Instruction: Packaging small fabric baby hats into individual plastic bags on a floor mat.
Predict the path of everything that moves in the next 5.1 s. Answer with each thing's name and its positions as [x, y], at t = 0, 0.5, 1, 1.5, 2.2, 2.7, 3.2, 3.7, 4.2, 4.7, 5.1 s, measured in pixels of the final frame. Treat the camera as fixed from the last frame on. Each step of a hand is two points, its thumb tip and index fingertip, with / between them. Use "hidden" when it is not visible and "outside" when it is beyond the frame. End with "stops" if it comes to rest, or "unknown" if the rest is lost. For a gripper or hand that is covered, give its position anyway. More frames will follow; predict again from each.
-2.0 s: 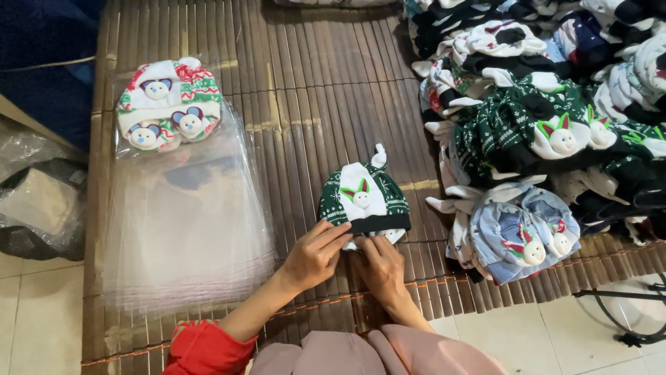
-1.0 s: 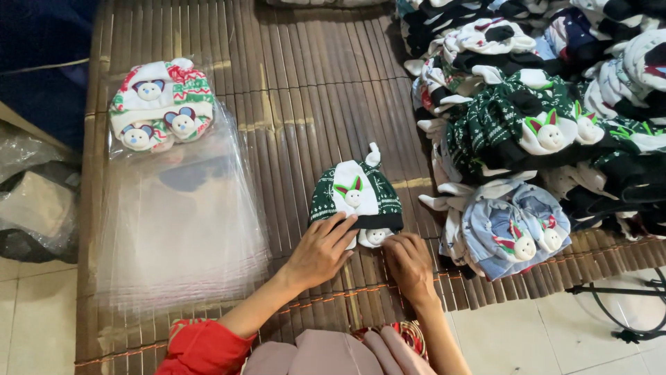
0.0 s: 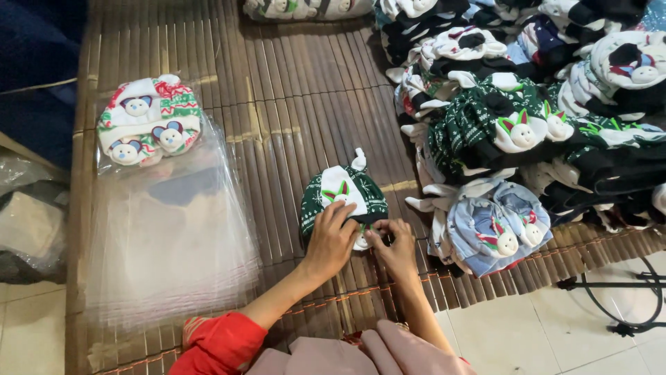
left hand: [360, 232]/[355, 228] [360, 233]/[359, 234] [340, 225]/[343, 217] [320, 240]/[320, 241] [320, 237]/[322, 237] [326, 233]/[323, 238] [322, 242]/[321, 241] [326, 247]/[323, 250] [326, 249]/[322, 254] [325, 241]/[322, 237] [317, 236]/[321, 230]
right hand: [367, 233]/[375, 228] [375, 231]/[375, 232] [375, 228]/[380, 229] [336, 245]/[342, 242] [330, 244]/[339, 237] [331, 246]/[338, 234] [336, 246]/[332, 247] [332, 246]/[331, 245] [337, 247]/[334, 250] [335, 239]/[334, 238] [332, 240]/[330, 233]

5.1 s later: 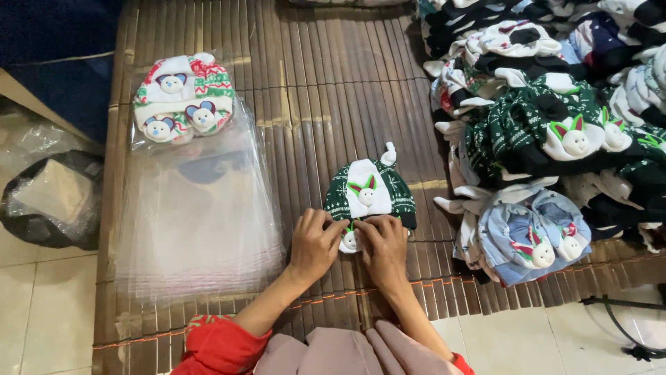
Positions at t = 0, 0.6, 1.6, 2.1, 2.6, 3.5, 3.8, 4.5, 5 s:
green patterned baby hat and bunny booties set: [369, 201] [374, 206] [378, 206] [378, 206] [378, 206] [365, 203] [367, 200] [353, 242] [366, 254]
clear plastic bag: [199, 203] [199, 203] [211, 213] [311, 222] [307, 219] [310, 203] [311, 205] [314, 205] [315, 209]
left hand: [341, 226]/[346, 221] [349, 243]/[343, 210] [231, 244]/[225, 252] [319, 279]/[304, 244] [290, 264]/[304, 254] [308, 256]/[325, 229] [317, 252]/[321, 233] [311, 260]/[321, 243] [338, 276]/[326, 233]
right hand: [356, 231]/[354, 224] [407, 222]/[416, 207] [305, 258]/[304, 239] [348, 240]/[364, 212] [406, 218]/[426, 206] [325, 257]/[355, 218] [365, 244]/[366, 213] [380, 284]/[364, 255] [381, 295]/[379, 268]

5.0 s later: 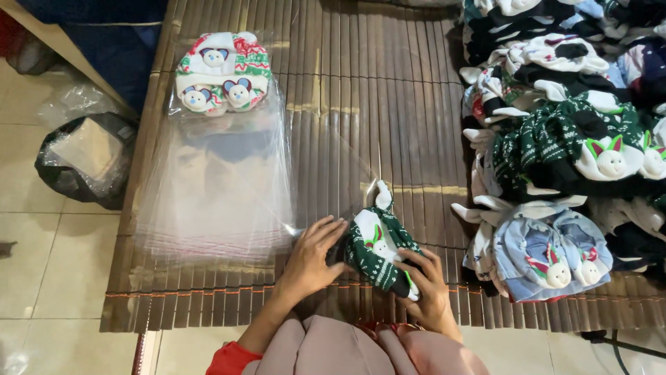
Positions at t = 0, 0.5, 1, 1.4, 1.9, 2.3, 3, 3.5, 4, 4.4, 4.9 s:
green patterned baby hat and bunny booties set: [382, 250] [375, 273] [375, 263] [374, 256] [372, 251] [381, 234] [376, 236] [370, 216] [372, 214] [373, 215] [373, 204]
clear plastic bag: [335, 200] [336, 203] [332, 200] [332, 201] [347, 212] [369, 213] [363, 206] [368, 214] stops
left hand: [351, 267]/[345, 223] [327, 256]/[343, 222] [328, 258]/[342, 223] [330, 241]/[340, 221] [342, 264]/[372, 235] [379, 288]/[411, 263] [359, 270]/[389, 241] [366, 280]/[399, 253] [370, 285]/[401, 257] [370, 287]/[400, 259] [378, 295]/[408, 271]
right hand: [392, 292]/[393, 265] [402, 319]/[389, 291] [402, 308]/[389, 277] [389, 298]/[384, 269] [389, 294]/[380, 261] [391, 288]/[398, 259] [387, 281]/[385, 249] [375, 250]/[377, 230] [373, 248]/[377, 234] [373, 251]/[375, 238] [376, 239]/[375, 221]

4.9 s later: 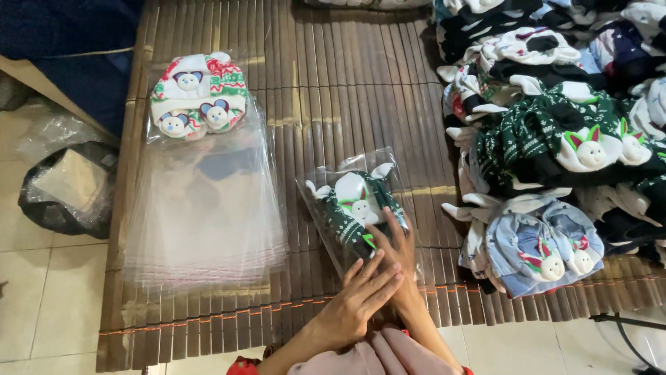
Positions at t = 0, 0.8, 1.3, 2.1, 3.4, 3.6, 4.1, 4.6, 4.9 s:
clear plastic bag: [361, 220] [360, 223] [359, 220] [364, 226] [361, 211] [362, 204] [362, 213] [360, 211] [357, 210]
left hand: [374, 303]/[401, 277] [372, 295]/[393, 274] [377, 298]/[393, 276] [355, 306]/[367, 280] [325, 258]/[310, 218] [322, 249]/[316, 234] [329, 260]/[311, 231] [329, 249]/[301, 217] [321, 233]/[301, 194]
right hand: [368, 245]/[365, 228] [360, 253]/[371, 220] [339, 248]/[359, 212] [429, 244]/[433, 241] [422, 239]/[435, 216] [421, 235]/[425, 225] [416, 239]/[424, 222] [410, 233]/[426, 214] [395, 230]/[401, 206]

